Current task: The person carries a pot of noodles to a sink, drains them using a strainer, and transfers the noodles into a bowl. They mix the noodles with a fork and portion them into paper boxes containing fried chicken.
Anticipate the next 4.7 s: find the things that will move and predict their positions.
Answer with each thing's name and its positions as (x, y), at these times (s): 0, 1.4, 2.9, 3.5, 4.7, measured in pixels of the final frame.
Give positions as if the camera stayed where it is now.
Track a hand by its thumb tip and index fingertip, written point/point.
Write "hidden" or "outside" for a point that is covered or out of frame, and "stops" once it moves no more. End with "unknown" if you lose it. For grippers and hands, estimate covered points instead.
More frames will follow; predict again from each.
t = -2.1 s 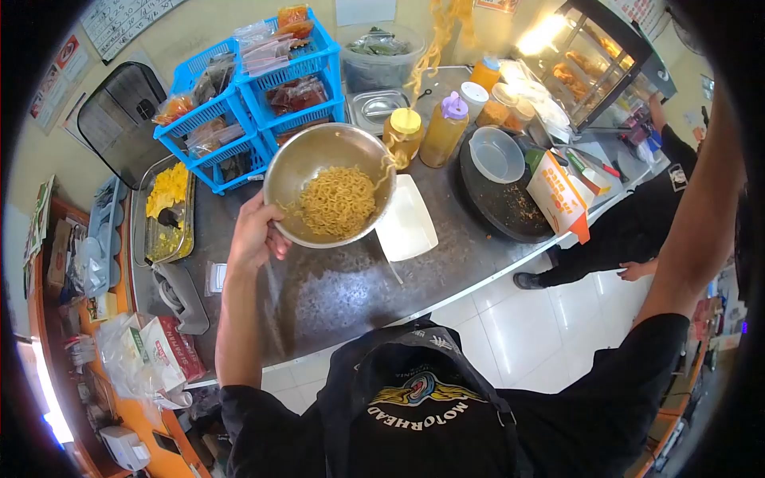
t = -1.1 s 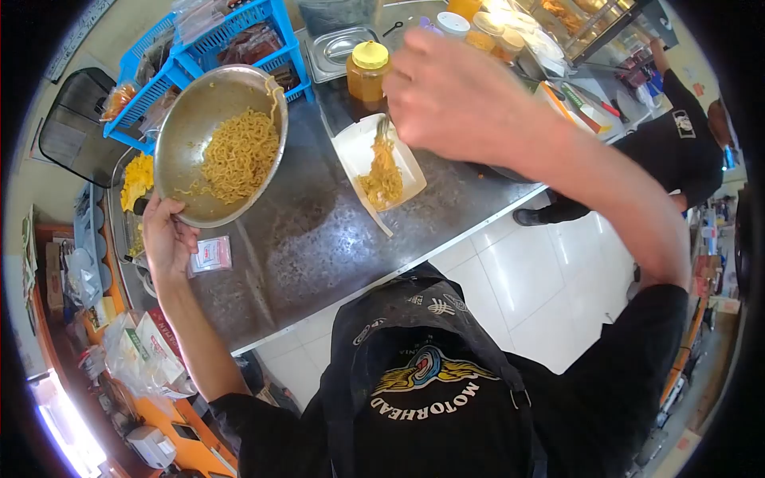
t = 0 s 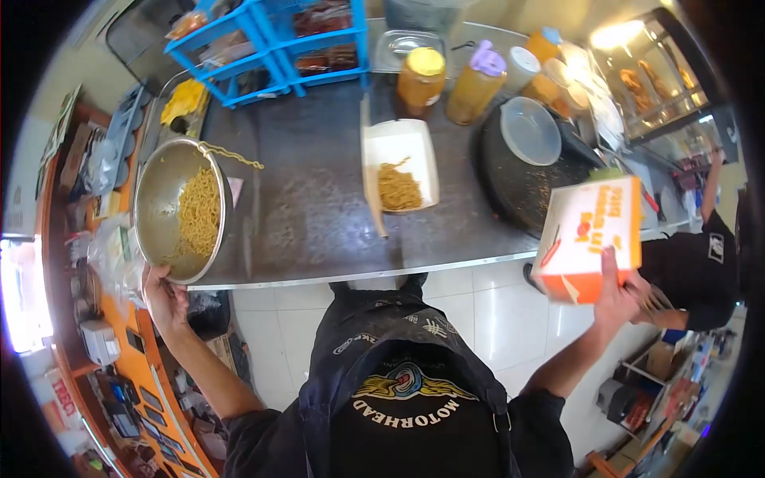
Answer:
steel mixing bowl: (182, 212) (127, 258) (157, 242) (202, 260) (186, 262)
metal fork: hidden hidden (161, 206) (176, 222) (173, 208)
paper takeaway box with fried chicken: (586, 239) (270, 225) (214, 199) stops
cooked yellow noodles: (198, 213) (140, 254) (163, 248) (202, 269) (189, 268)
left hand: (162, 265)/(163, 250) (120, 307)/(119, 290) (136, 284)/(138, 263) (183, 295)/(183, 268) (169, 302)/(171, 284)
right hand: (609, 251)/(610, 261) (308, 228)/(308, 226) (192, 181)/(194, 179) (184, 202)/(192, 198) (192, 192)/(204, 186)

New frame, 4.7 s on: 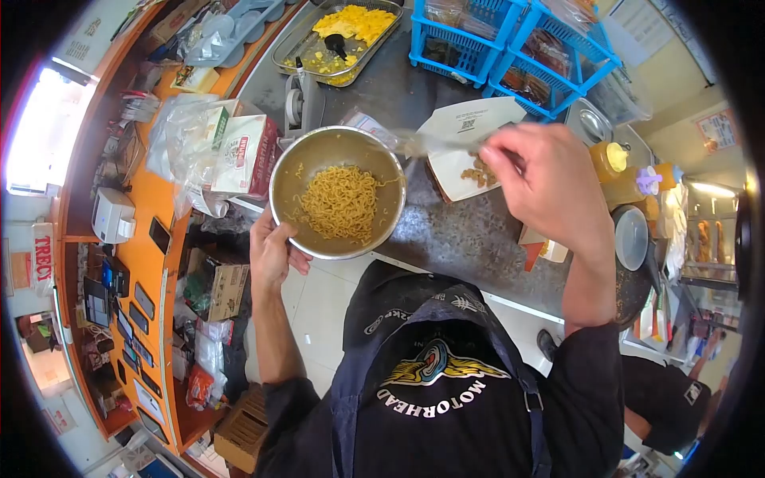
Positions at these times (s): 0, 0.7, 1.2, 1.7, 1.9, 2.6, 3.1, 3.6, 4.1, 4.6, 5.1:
steel mixing bowl: (337, 192) (348, 202) (374, 202) (385, 197) (384, 197) (381, 206) (382, 200) (390, 198) (388, 180) (385, 176) (410, 168)
metal fork: (440, 143) (376, 183) (401, 201) (471, 95) (445, 130) (398, 193) (534, 82) hidden (542, 126) (524, 141) (507, 155)
cooked yellow noodles: (338, 202) (351, 224) (369, 215) (381, 141) (404, 84) (371, 212) (438, 94) (509, 51) (399, 188) (397, 184) (414, 176)
left hand: (290, 227)/(297, 206) (303, 237)/(308, 215) (330, 240)/(334, 203) (340, 226)/(350, 201) (342, 225)/(350, 202) (339, 234)/(346, 201) (341, 229)/(347, 203) (349, 226)/(356, 204) (349, 209)/(356, 193) (342, 202)/(348, 183) (368, 193)/(372, 175)
right hand: (501, 156)/(507, 158) (428, 179)/(441, 178) (432, 199)/(433, 196) (520, 119)/(511, 133) (595, 62)/(581, 87) (422, 196)/(422, 198) (564, 104)/(558, 128) unknown

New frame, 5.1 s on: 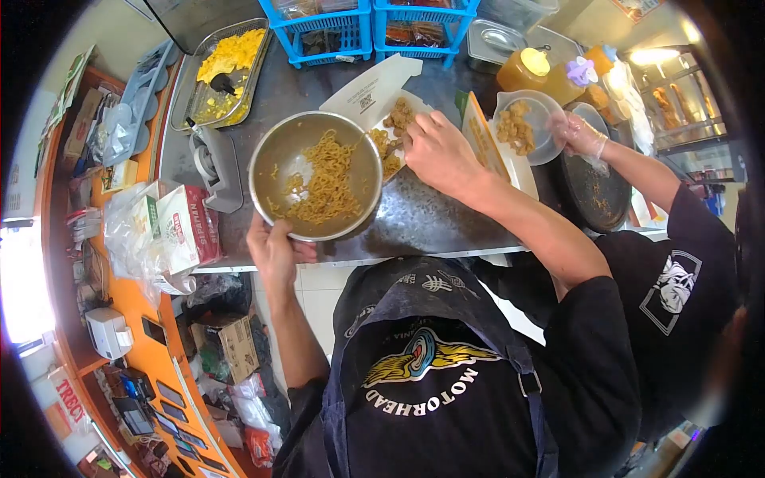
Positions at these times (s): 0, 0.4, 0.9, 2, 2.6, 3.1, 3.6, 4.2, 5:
steel mixing bowl: (316, 176) (334, 154) (311, 171) (317, 183) (331, 188) (435, 79) (509, 102) (520, 109) (374, 110)
metal fork: (400, 116) (395, 132) (358, 110) (338, 156) hidden hidden (560, 191) (567, 185) (408, 121)
cooked yellow noodles: (323, 182) (336, 161) (313, 177) (297, 192) (249, 110) (588, 172) (521, 123) (532, 126) (384, 115)
left hand: (285, 220)/(284, 200) (314, 193)/(307, 175) (284, 215)/(278, 190) (288, 235)/(287, 211) (284, 229)/(292, 208) (341, 106)/(358, 88) (464, 106)/(468, 88) (479, 121)/(477, 103) (332, 161)/(324, 126)
right hand: (419, 154)/(421, 151) (429, 136)/(430, 130) (412, 112)/(403, 104) (375, 153)/(375, 157) (573, 35)/(532, 6) unknown

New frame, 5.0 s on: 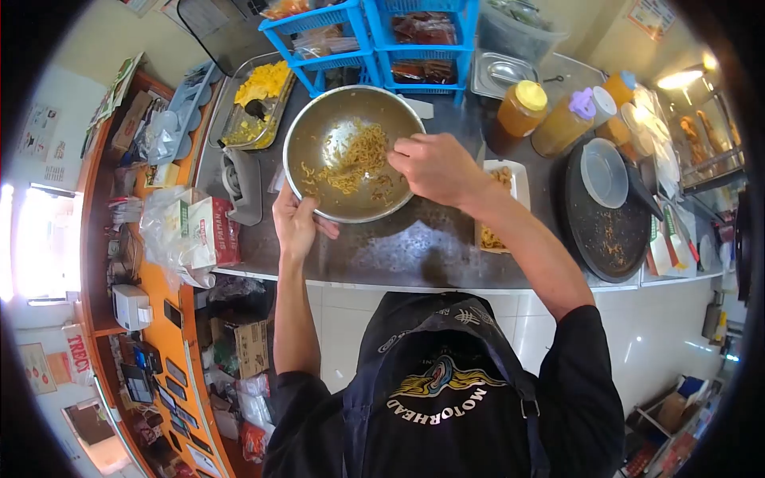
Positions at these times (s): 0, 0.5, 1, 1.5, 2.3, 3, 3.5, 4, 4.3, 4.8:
steel mixing bowl: (355, 153) (331, 139) (343, 154) (348, 154) (355, 154) (332, 134) (320, 137) (329, 137) (332, 135) (345, 139)
metal fork: (380, 164) (381, 162) (382, 161) (379, 178) (401, 164) (383, 159) (370, 155) (364, 163) (361, 168) (382, 182)
cooked yellow noodles: (355, 159) (328, 155) (345, 165) (345, 175) (368, 178) stops
left hand: (313, 197)/(311, 165) (289, 175)/(289, 146) (311, 191)/(300, 166) (328, 194)/(299, 173) (332, 186)/(302, 168) (315, 179)/(283, 158) (308, 182)/(279, 164) (304, 178)/(273, 158) (314, 179)/(285, 164) (315, 178)/(286, 159)
right hand: (414, 159)/(404, 155) (370, 136)/(367, 131) (411, 176)/(410, 170) (390, 194)/(390, 194) (423, 189)/(417, 176) (400, 184)/(399, 180) (383, 165)/(380, 161) (403, 158)/(398, 148) (381, 194)/(379, 187) (408, 161)/(402, 154)

